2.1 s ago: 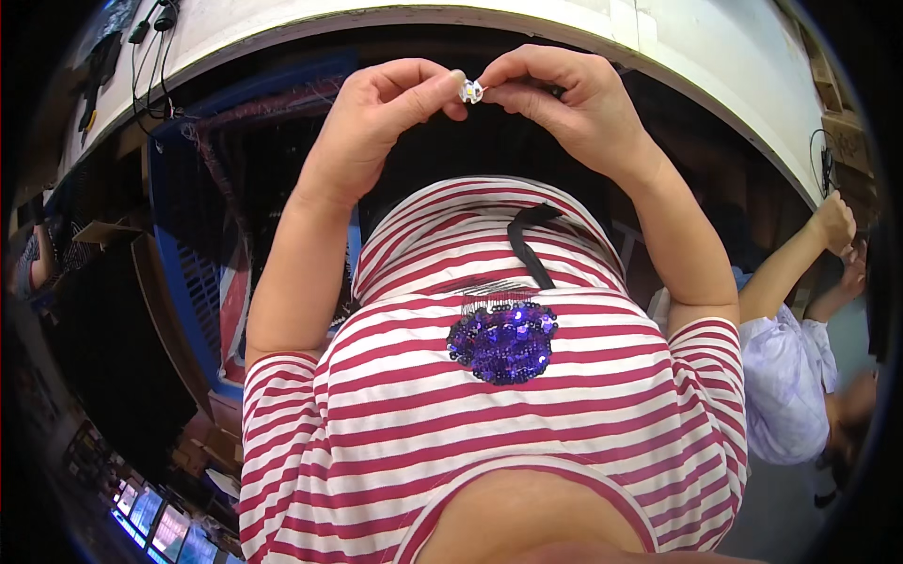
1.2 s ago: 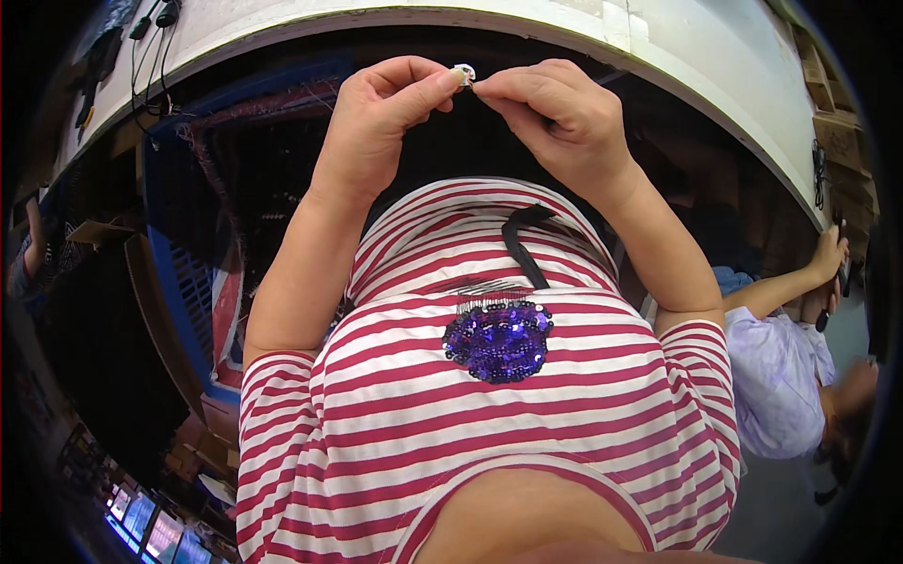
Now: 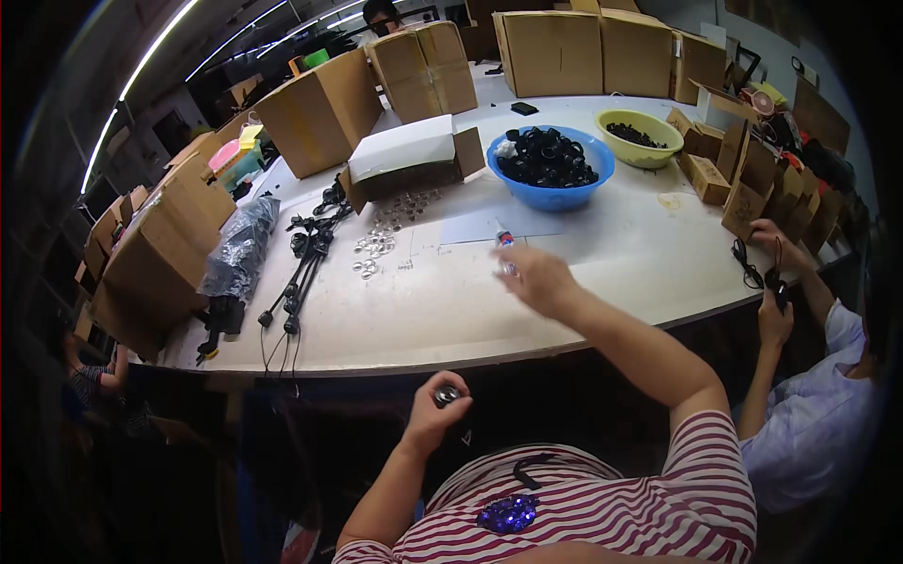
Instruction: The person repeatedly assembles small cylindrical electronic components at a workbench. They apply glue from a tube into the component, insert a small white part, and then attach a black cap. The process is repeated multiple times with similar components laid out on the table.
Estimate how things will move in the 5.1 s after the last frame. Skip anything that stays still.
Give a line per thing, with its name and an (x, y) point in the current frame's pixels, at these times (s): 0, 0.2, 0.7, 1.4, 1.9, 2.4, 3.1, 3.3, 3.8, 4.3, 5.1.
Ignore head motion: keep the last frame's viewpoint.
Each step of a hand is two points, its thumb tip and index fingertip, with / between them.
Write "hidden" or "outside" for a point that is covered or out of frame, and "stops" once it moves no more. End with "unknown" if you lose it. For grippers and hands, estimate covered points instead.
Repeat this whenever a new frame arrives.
black gooseneck LED lamp with cord: (446, 396) (461, 406) (433, 377) (454, 403) (453, 406) (457, 398) (459, 413) (455, 410) (448, 387) (452, 383) (446, 373)
white glue tube: (506, 254) (511, 257) (499, 344) (494, 415) (493, 423) (527, 412) (529, 410) (526, 414) (535, 379) (519, 272) (516, 257)
left hand: (470, 401)/(464, 391) (483, 413)/(474, 393) (464, 372)/(460, 362) (487, 405)/(484, 393) (484, 409)/(481, 399) (479, 406)/(478, 390) (476, 415)/(479, 402) (477, 415)/(480, 400) (480, 404)/(475, 379) (466, 399)/(461, 359) (454, 387)/(442, 341)
right hand: (502, 274)/(500, 259) (508, 252)/(523, 243) (494, 330)/(500, 334) (483, 401)/(498, 399) (481, 406)/(497, 406) (499, 393)/(507, 414) (485, 396)/(494, 421) (478, 400)/(490, 421) (499, 348)/(505, 373) (494, 248)/(509, 246) (472, 442)/(479, 443)

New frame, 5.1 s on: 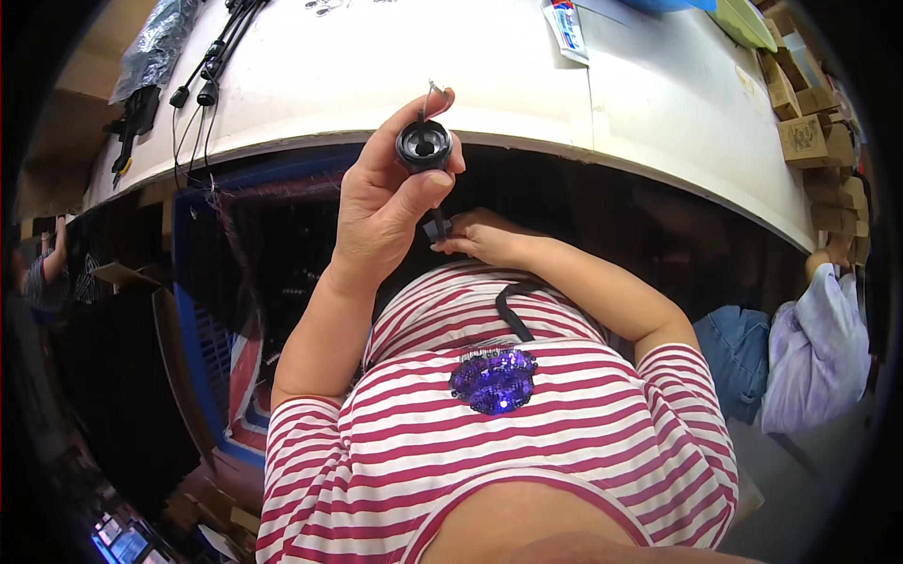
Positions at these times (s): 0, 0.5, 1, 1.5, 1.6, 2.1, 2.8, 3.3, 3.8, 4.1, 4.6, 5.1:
black gooseneck LED lamp with cord: (423, 149) (399, 145) (335, 132) (366, 121) (397, 124) (433, 146) (411, 131) (449, 144) (419, 139) (408, 139) (427, 139) (438, 139)
small clear lens: hidden hidden hidden (442, 69) (432, 69) (430, 77) (428, 90) (445, 133) (419, 136) (407, 137) (428, 136) (443, 133)
black ring cap: hidden hidden hidden hidden hidden hidden hidden hidden hidden outside (513, 16) (480, 67)
left hand: (449, 178)/(436, 95) (416, 173)/(411, 106) (354, 152)/(356, 95) (372, 142)/(401, 110) (404, 143)/(427, 118) (442, 170)/(455, 138) (404, 154)/(433, 132) (453, 165)/(460, 157) (415, 160)/(447, 146) (407, 158)/(436, 146) (427, 156)/(452, 144) (440, 164)/(451, 140)
right hand: (440, 248)/(447, 248) (464, 264)/(464, 249) (356, 10)/outside (444, 62)/(446, 61) (448, 55)/(441, 46) (474, 112)/(441, 117) (443, 96)/(427, 76) (475, 146)/(445, 104) outside outside (515, 31)/(503, 9) (488, 89)/(467, 54)

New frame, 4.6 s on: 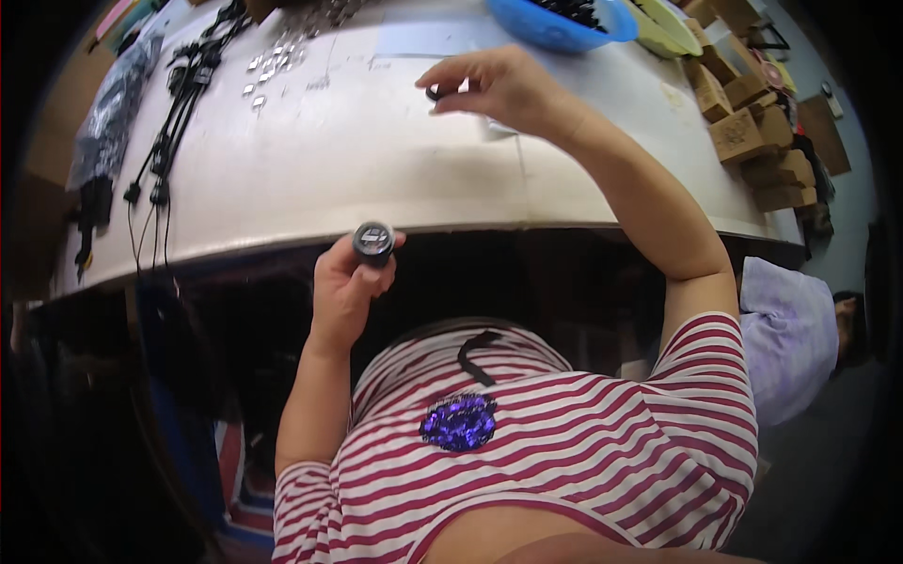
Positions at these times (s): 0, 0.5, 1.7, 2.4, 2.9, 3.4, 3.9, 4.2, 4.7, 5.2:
black gooseneck LED lamp with cord: (372, 243) (385, 237) (433, 255) (418, 255) (390, 299) (809, 253) (703, 122) (682, 105) (669, 121) (669, 121)
black ring cap: (437, 93) (419, 153) (454, 239) (434, 238) (270, 201) (512, 77) (629, 55) (663, 54) (648, 71) (648, 71)
black gooseneck LED lamp with cord: hidden hidden hidden hidden hidden hidden hidden hidden (168, 126) (94, 130)
left hand: (376, 264)/(396, 238) (388, 266)/(395, 235) (435, 280)/(433, 254) (433, 274)/(426, 248) (276, 272)/(322, 214) (274, 278)/(304, 218) (284, 272)/(291, 231) (198, 195)/(195, 177) (176, 125)/(166, 132) (90, 137)/(101, 130)
right hand: (441, 109)/(427, 86) (422, 184)/(398, 149) (464, 280)/(456, 227) (438, 276)/(451, 232) (414, 325)/(397, 302) (833, 161)/(801, 99) unknown

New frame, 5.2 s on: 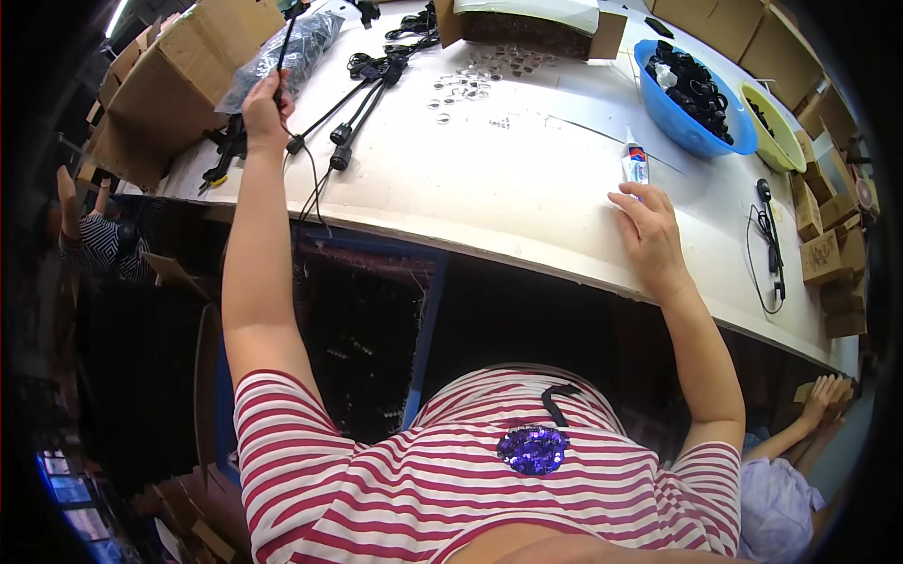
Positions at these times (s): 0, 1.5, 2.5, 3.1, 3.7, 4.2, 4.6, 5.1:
black gooseneck LED lamp with cord: (281, 68) (436, 263) (539, 317) (520, 322) (530, 320) (537, 320) (535, 309) (531, 308)
left hand: (276, 72)/(288, 71) (320, 273)/(350, 205) (548, 347)/(556, 315) (516, 316)/(513, 315) (519, 313)/(522, 314) (529, 329)/(528, 325) (529, 317)/(528, 316) (524, 313)/(525, 316)
right hand: (626, 214)/(619, 196) (537, 337)/(536, 331) (534, 324)/(532, 305) (539, 331)/(536, 324) (543, 323)/(536, 316) (547, 320)/(542, 309) stops

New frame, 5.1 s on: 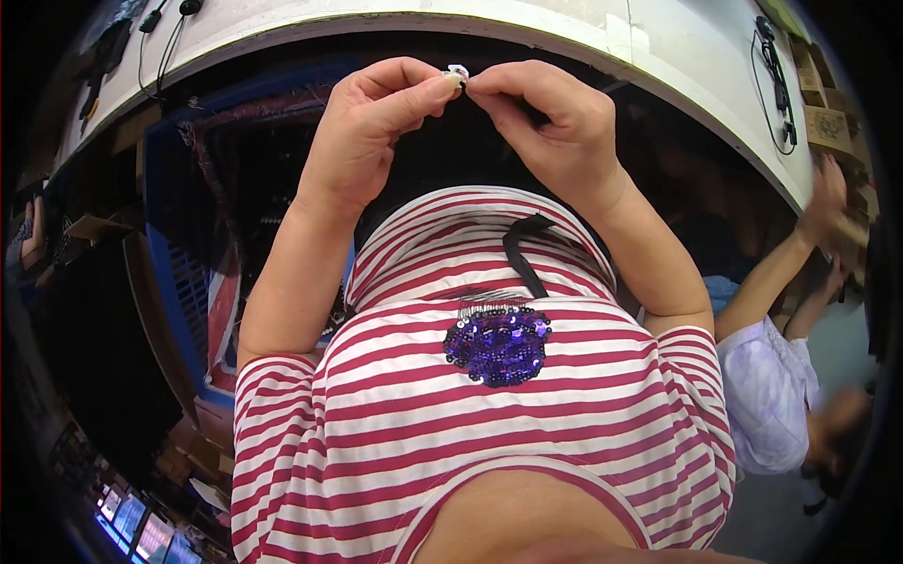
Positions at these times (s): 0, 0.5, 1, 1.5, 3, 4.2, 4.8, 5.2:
white glue tube: outside outside outside (536, 76) (591, 168) (661, 64) outside outside
black gooseneck LED lamp with cord: (457, 76) (456, 64) (404, 57) (426, 34) (433, 88) (447, 52) (452, 21) (429, 26)
left hand: (445, 83)/(450, 89) (474, 102)/(473, 60) (452, 58)/(447, 64) (495, 48)/(493, 32) (483, 116)/(492, 78) (495, 97)/(494, 45) (473, 56)/(477, 3) (466, 12)/outside
right hand: (484, 98)/(479, 80) (510, 80)/(514, 64) outside (529, 25)/(532, 35) (543, 105)/(550, 151) outside/(601, 27) (548, 9)/(550, 17) (445, 157)/(439, 156)

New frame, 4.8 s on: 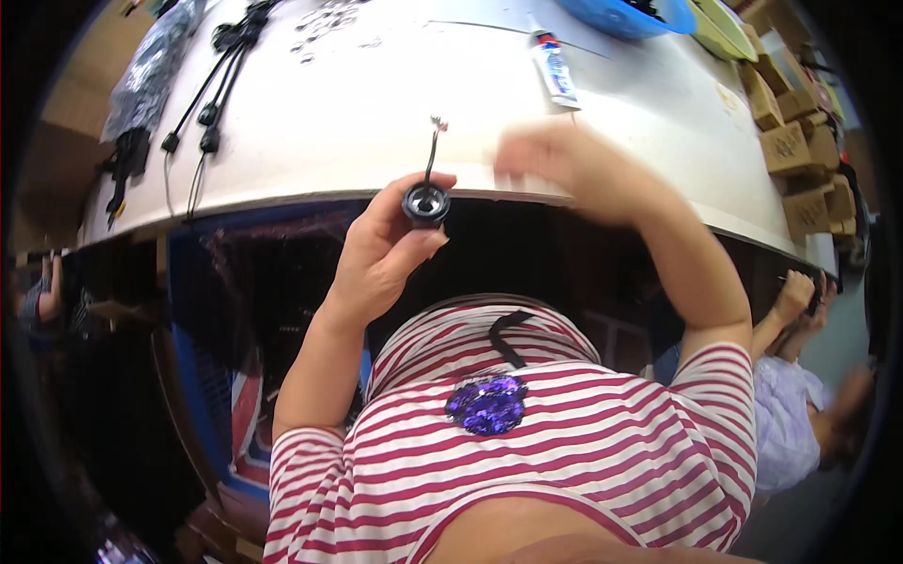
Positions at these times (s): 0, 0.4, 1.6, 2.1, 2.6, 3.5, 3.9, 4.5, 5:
black gooseneck LED lamp with cord: (425, 204) (410, 188) (390, 217) (436, 242) (423, 233) (441, 232) (438, 235) (412, 212) (435, 246)
left hand: (443, 236)/(442, 180) (430, 226)/(424, 159) (377, 246)/(387, 170) (441, 288)/(435, 228) (471, 275)/(449, 229) (432, 269)/(458, 229) (454, 286)/(449, 229) (421, 269)/(428, 214) (415, 280)/(453, 259)
right hand: (498, 168)/(504, 164) (439, 287)/(434, 284) (414, 308)/(408, 300) (452, 301)/(450, 295) (454, 274)/(457, 275) (465, 271)/(470, 277) (456, 290)/(468, 293) (479, 275)/(468, 266) (483, 267)/(461, 262)

